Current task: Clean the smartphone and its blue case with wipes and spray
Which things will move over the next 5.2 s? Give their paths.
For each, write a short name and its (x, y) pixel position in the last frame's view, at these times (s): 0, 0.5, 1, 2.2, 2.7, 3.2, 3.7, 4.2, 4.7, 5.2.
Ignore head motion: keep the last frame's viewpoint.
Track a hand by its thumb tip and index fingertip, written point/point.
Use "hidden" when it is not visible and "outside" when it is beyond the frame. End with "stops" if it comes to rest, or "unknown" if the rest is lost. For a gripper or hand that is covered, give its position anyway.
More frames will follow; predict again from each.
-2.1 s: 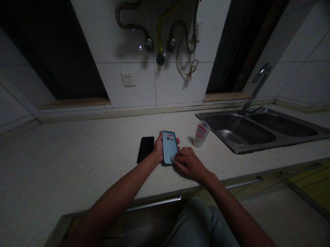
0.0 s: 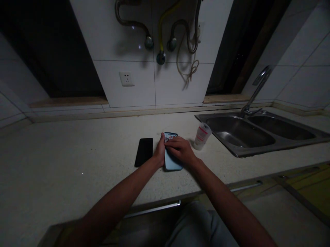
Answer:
blue phone case: (172, 154) (166, 147) (172, 153) (162, 145) (174, 152) (172, 153) (166, 147) (170, 152) (177, 164) (174, 157)
small white wipe: (167, 141) (169, 155) (176, 141) (174, 154) (180, 138) (174, 140) (181, 148) (172, 147) (169, 142) (170, 150)
left hand: (164, 133)/(175, 138) (156, 133)/(170, 135) (166, 134)/(176, 141) (154, 128)/(165, 135) (171, 133)/(176, 139) (170, 137)/(170, 138) (157, 132)/(156, 138) (159, 132)/(169, 135) (166, 136)/(181, 142) (162, 133)/(178, 138)
right hand: (167, 146)/(163, 145) (171, 159)/(169, 162) (177, 142)/(174, 141) (175, 147)/(174, 145) (180, 139)/(182, 132) (176, 141)/(177, 138) (176, 141)/(180, 147) (174, 147)/(173, 141) (173, 149)/(167, 141) (171, 161)/(165, 161)

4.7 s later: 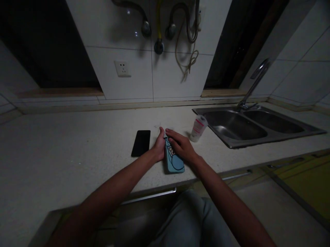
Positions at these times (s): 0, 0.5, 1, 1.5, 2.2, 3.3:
blue phone case: (174, 155) (170, 148) (168, 144) (170, 148) (172, 149) (173, 152)
small white wipe: (166, 134) (166, 141) (166, 156) (178, 143) (172, 146) (174, 130)
right hand: (170, 140)/(164, 133) (168, 151)/(162, 151) (169, 164)/(164, 166) (177, 154)/(172, 148) (175, 161)/(166, 157) (172, 143)/(166, 133)

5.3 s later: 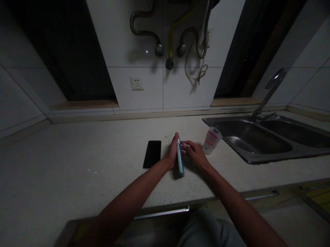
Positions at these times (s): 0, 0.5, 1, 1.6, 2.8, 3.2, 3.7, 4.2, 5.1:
blue phone case: hidden (189, 154) (193, 159) stops
smartphone with white back: (153, 154) (153, 154) (155, 155) (159, 152) (181, 152) (182, 151) (182, 152) (178, 151) (182, 149)
small white wipe: (183, 146) hidden hidden (188, 151) (196, 146) (190, 145) (178, 135) (173, 141) (187, 142)
right hand: (184, 144)/(180, 143) (190, 147)/(188, 143) (193, 150)/(190, 145) (189, 152)/(184, 149) (195, 149)/(194, 136) (193, 144)/(193, 135) (180, 137)/(174, 131) (178, 149)/(170, 143) (190, 149)/(184, 145)

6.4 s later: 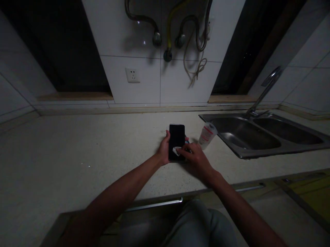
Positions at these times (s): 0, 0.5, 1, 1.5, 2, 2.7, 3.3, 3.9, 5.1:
small white wipe: (176, 150) (171, 129) (170, 145) (182, 138) (172, 131) (178, 137) (170, 154) (181, 132) (178, 129)
left hand: (168, 131)/(186, 137) (167, 131)/(184, 137) (164, 130)/(183, 139) (168, 130)/(186, 138) (168, 130)/(184, 138) (169, 131)/(185, 140) (165, 129)/(182, 137) (167, 130)/(184, 138) (163, 127)/(179, 135)
right hand: (184, 152)/(176, 149) (176, 134)/(171, 130) (173, 151)/(168, 147) (186, 145)/(180, 139) (175, 135)/(170, 131) (183, 143)/(176, 138) (176, 157)/(169, 153) (187, 141)/(179, 133) (184, 135)/(177, 130)

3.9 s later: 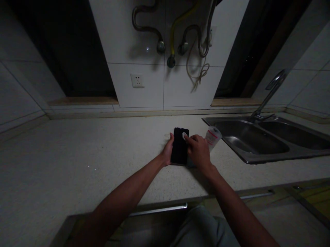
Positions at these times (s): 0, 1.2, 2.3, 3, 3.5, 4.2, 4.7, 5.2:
smartphone with white back: (179, 146) (176, 144) (174, 141) (177, 146) (175, 147) (168, 141) (168, 142) (178, 152)
small white wipe: (185, 136) (181, 133) (178, 136) (184, 129) (174, 132) (176, 139) (177, 140) (177, 135)
left hand: (171, 134)/(188, 142) (167, 131)/(183, 138) (167, 133)/(178, 134) (179, 136)/(180, 141) (176, 136)/(175, 138) (163, 132)/(170, 130) (155, 131)/(168, 131) (166, 133)/(184, 140)
right hand: (191, 145)/(183, 136) (188, 138)/(181, 134) (181, 137)/(177, 137) (185, 131)/(183, 129) (179, 140)/(174, 137) (180, 142)/(177, 140) (179, 140)/(176, 139) (180, 138)/(177, 136)

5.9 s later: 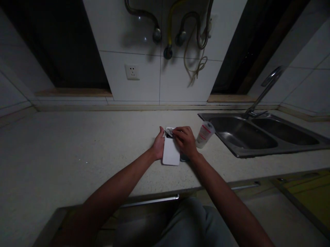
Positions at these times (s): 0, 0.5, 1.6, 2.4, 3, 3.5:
smartphone with white back: (172, 148) (170, 145) (166, 141) (166, 141) (171, 146) (171, 145)
small white wipe: (169, 131) (172, 134) (164, 152) (164, 158) (167, 139) (164, 144)
left hand: (162, 127)/(179, 133) (161, 126)/(177, 131) (157, 125)/(174, 129) (156, 125)/(172, 128) (158, 127)/(177, 130) (157, 126)/(176, 131)
right hand: (174, 135)/(169, 132) (176, 137)/(172, 136) (167, 151)/(164, 151) (167, 155)/(166, 156) (170, 136)/(165, 133) (165, 142)/(161, 141)

